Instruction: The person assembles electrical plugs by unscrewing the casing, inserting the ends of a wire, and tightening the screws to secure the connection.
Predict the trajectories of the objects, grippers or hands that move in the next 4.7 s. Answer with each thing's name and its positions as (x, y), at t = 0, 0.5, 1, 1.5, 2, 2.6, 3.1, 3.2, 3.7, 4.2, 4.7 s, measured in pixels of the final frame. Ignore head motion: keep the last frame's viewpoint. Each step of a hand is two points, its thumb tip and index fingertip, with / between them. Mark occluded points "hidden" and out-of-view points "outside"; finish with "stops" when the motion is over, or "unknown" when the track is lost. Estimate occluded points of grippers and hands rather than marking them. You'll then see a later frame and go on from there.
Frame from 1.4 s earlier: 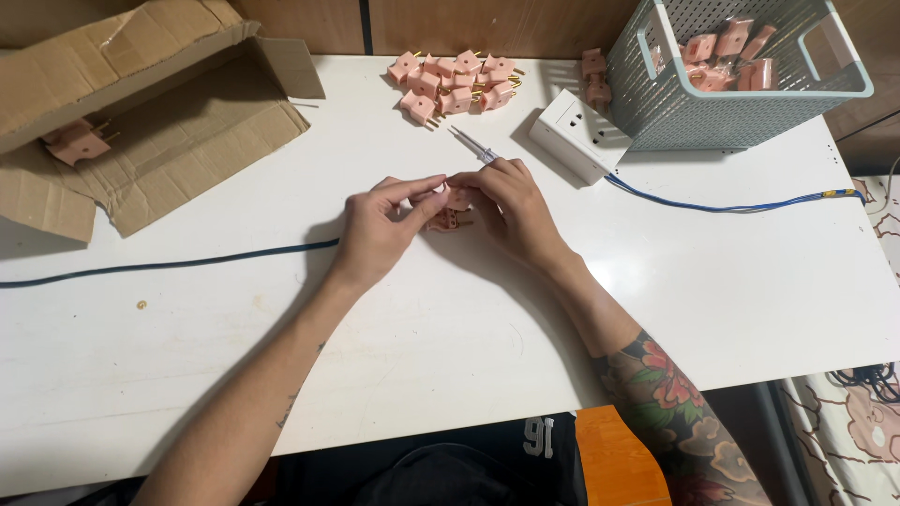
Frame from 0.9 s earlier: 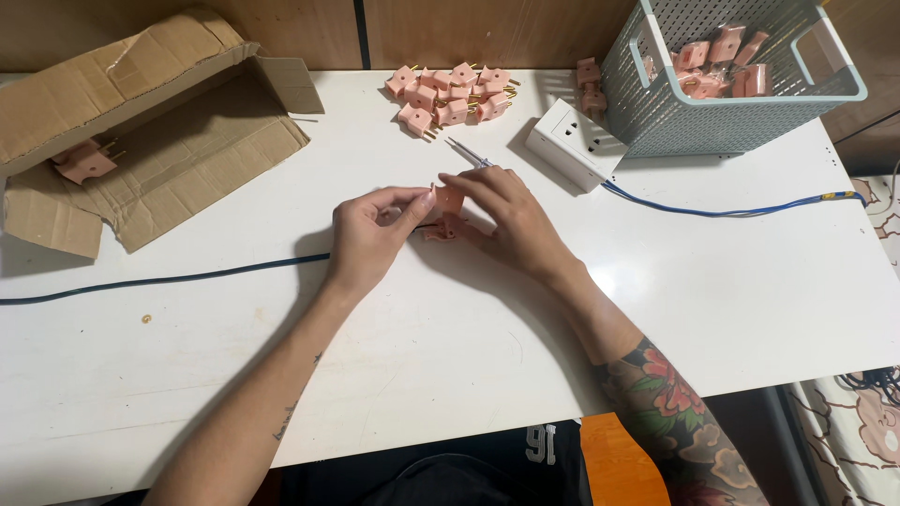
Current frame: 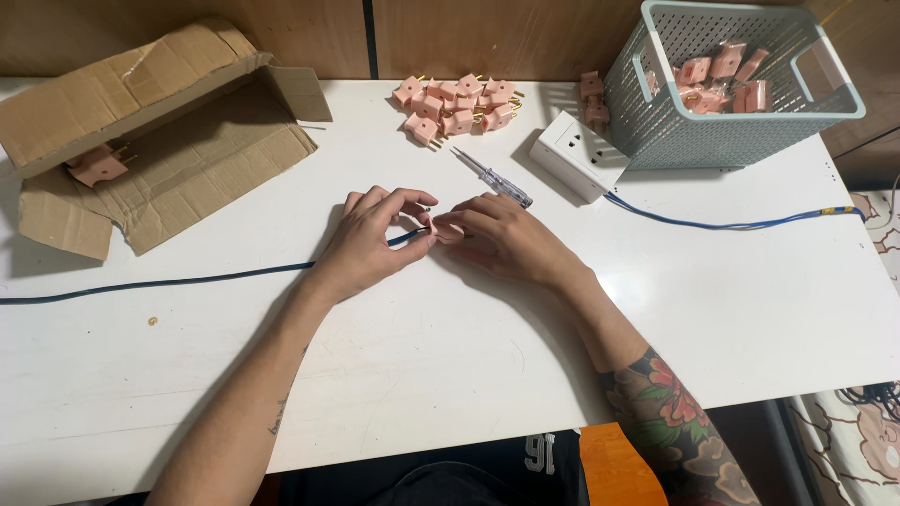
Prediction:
pink two-pin plug body: (447, 235) (450, 226) (440, 222) (400, 183) (426, 202) (442, 215) (442, 220) (440, 218) (422, 188) (419, 182) (411, 174)
dark power cable: (176, 281) (170, 273) (169, 285) (147, 285) (136, 280) (179, 271) (163, 269) (152, 269) (126, 277) (152, 275) (151, 283)
left hand: (432, 245)/(433, 209) (434, 231)/(431, 219) (431, 226)/(433, 214) (396, 185)/(388, 190) (406, 201)/(414, 207) (415, 213)/(437, 224) (421, 214)/(440, 226) (423, 213)/(441, 225) (407, 192)/(420, 181) (413, 194)/(416, 174) (406, 187)/(408, 177)
right hand: (454, 249)/(441, 225) (458, 235)/(452, 215) (449, 224)/(447, 210) (436, 204)/(433, 197) (455, 191)/(453, 188) (443, 211)/(444, 191) (438, 218)/(437, 203) (441, 216)/(437, 198) (421, 222)/(431, 213) (416, 225)/(422, 217) (438, 215)/(432, 212)

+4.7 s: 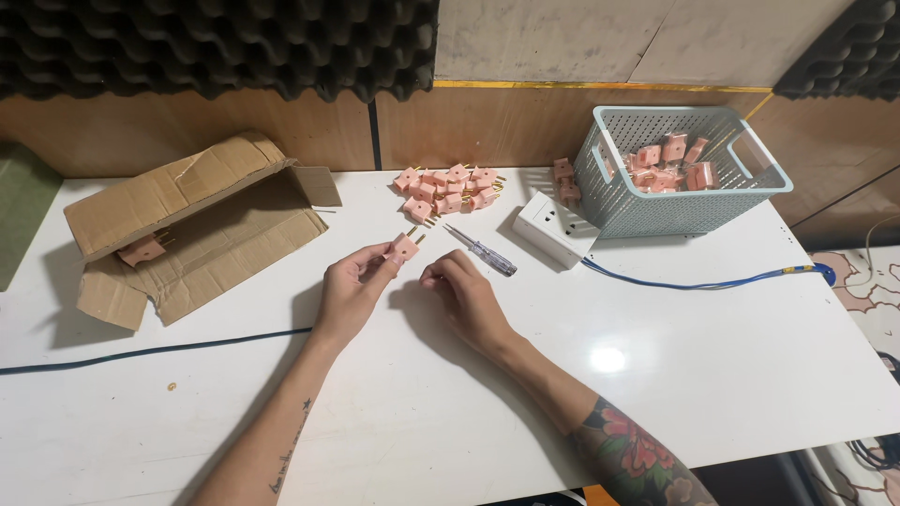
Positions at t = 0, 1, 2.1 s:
pink two-pin plug body: (405, 247) (428, 261) (394, 241)
dark power cable: (176, 347) (179, 348) (168, 363)
clear-handled screwdriver: (481, 250) (481, 250) (447, 266)
left hand: (401, 259)/(403, 250) (430, 276)/(430, 266) (392, 249)/(391, 243)
right hand: (430, 282)/(424, 280) (437, 266)/(438, 265) (454, 272)/(452, 262)

